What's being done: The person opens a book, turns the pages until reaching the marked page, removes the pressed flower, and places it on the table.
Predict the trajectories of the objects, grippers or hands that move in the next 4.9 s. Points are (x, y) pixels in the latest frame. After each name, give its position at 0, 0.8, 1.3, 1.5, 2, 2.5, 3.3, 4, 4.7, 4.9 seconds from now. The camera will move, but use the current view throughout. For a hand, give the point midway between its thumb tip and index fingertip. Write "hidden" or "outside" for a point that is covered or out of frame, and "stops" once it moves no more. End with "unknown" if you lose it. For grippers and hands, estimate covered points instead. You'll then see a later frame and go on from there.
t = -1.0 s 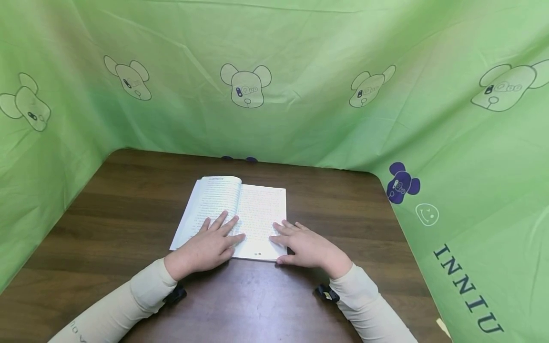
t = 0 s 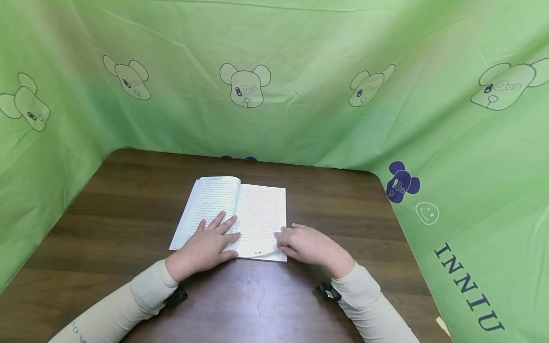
left hand: (254, 245) (253, 236) (249, 219) (249, 220) (251, 225) (249, 231) (241, 231) stops
right hand: (296, 249) (295, 216) (296, 218) (296, 217) (296, 217) (290, 217) (284, 219) (279, 236) (284, 231) (285, 231)

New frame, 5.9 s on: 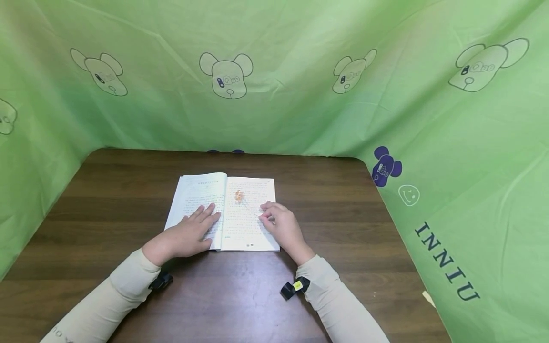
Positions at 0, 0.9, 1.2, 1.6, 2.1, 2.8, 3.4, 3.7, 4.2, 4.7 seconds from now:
orange pressed flower: (245, 204) (269, 182) (279, 180) (286, 185) (285, 191) stops
right hand: (276, 218) (297, 200) (305, 198) (312, 200) (312, 206) (311, 209) (311, 209) (311, 210) (310, 209) (306, 201)

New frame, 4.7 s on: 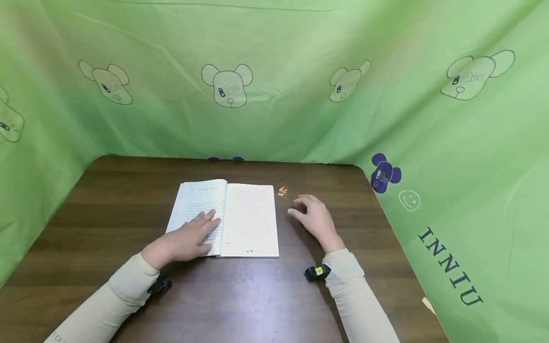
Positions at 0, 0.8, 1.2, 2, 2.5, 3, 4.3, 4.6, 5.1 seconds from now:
left hand: (230, 231) (230, 231) (231, 230) (228, 241) (218, 237) (215, 238) (229, 222) (221, 212) (213, 205)
right hand: (305, 206) (278, 233) (278, 247) (279, 249) unknown

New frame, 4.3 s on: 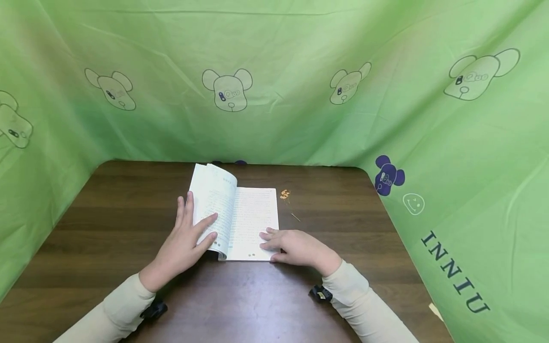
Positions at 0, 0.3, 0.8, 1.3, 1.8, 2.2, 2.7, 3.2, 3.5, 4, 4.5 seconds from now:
yellow-covered paperback book: (232, 216) (233, 215) (232, 215) (233, 215) (237, 214) (240, 215) (245, 217) (250, 217) stops
left hand: (230, 224) (222, 214) (214, 208) (214, 203) (220, 198) (233, 204) (246, 210) (261, 216) (269, 220) (274, 233) (271, 240)
right hand: (281, 252) (281, 252) (281, 252) (280, 246) (279, 232) (278, 204) (279, 177) (272, 173) (273, 177) (280, 179) (284, 183)

